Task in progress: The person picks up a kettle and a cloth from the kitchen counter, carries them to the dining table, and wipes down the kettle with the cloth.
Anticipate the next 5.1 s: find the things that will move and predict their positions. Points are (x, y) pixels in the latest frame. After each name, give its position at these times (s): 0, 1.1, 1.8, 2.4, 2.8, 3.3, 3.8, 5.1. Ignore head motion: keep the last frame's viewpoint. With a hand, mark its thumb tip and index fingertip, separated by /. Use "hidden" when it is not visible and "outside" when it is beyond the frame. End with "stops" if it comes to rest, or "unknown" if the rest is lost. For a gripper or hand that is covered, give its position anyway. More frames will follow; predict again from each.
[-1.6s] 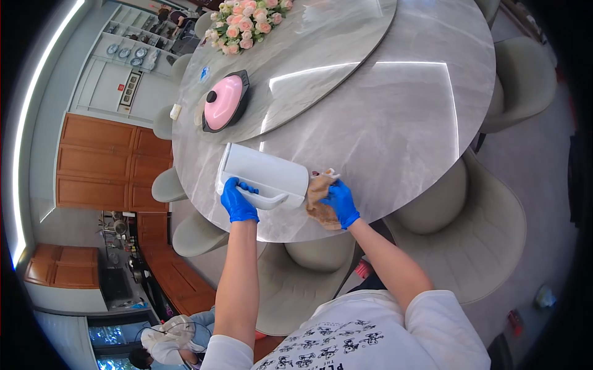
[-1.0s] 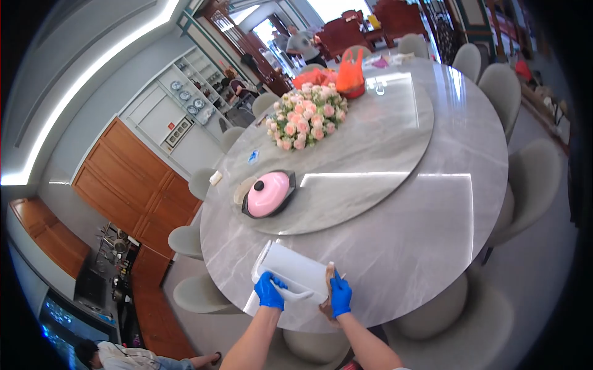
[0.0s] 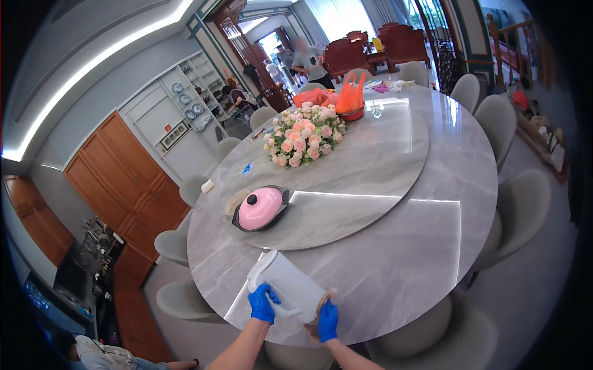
white electric kettle: (287, 286) (295, 290) (301, 280) (302, 287) (302, 287) (299, 285) (296, 283) (293, 285)
brown cloth: (320, 313) (337, 285) (318, 327) (340, 317) (321, 302) (343, 305) (351, 315) (342, 338)
left hand: (268, 287)/(269, 287) (260, 304)/(263, 302) (287, 308)/(287, 306) (302, 311)/(299, 310) (312, 315)/(302, 310) (308, 311)/(298, 307) (308, 319)/(303, 309) (276, 314)/(272, 310)
right hand: (325, 303)/(325, 302) (335, 283)/(326, 283) (322, 316)/(313, 315) (353, 307)/(341, 302) (318, 308)/(321, 302) (324, 310)/(324, 307) (354, 306)/(351, 303) (351, 326)/(339, 325)

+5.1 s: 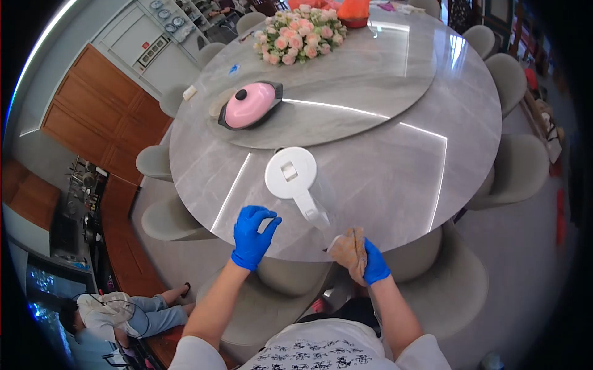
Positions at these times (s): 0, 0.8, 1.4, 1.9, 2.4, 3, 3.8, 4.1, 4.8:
white electric kettle: (299, 183) (325, 185) (313, 197) (311, 199) (307, 202) (307, 205) (299, 205) stops
brown cloth: (349, 253) (360, 245) (344, 215) (339, 206) (335, 207) (325, 228) (307, 195) (319, 226) (328, 262)
left hand: (279, 221)/(274, 216) (338, 184)/(333, 164) (337, 162)/(322, 160) (332, 163)/(317, 163) (320, 163)/(306, 165) (316, 160)/(303, 164) (315, 161)/(303, 165) (312, 161)/(299, 165) (303, 161)/(285, 166)
right hand: (360, 238)/(346, 236) (381, 231)/(372, 225) (335, 189)/(336, 185) (330, 187)/(330, 183) (336, 208)/(336, 208) (336, 217)/(337, 219) (325, 197)/(324, 188) (329, 203)/(327, 202) (336, 245)/(327, 244)

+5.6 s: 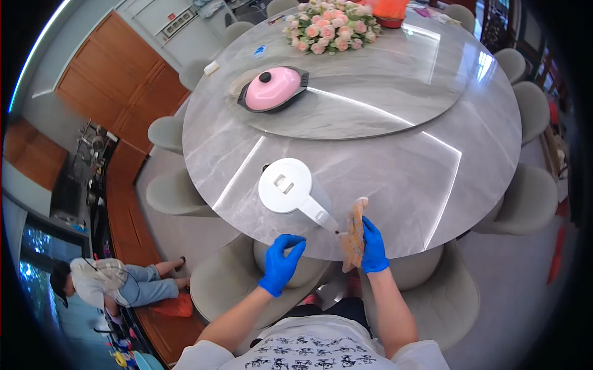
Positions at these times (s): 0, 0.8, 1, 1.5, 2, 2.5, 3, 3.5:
brown cloth: (354, 237) (365, 214) stops
left hand: (307, 248)/(299, 231) (314, 243)/(302, 226) (304, 268)/(291, 250) (350, 336)/(353, 330) (511, 329)/(521, 323) (557, 250)/(558, 249) unknown
right hand: (361, 223)/(353, 215) (365, 219)/(373, 209) (374, 276)/(382, 260) outside unknown

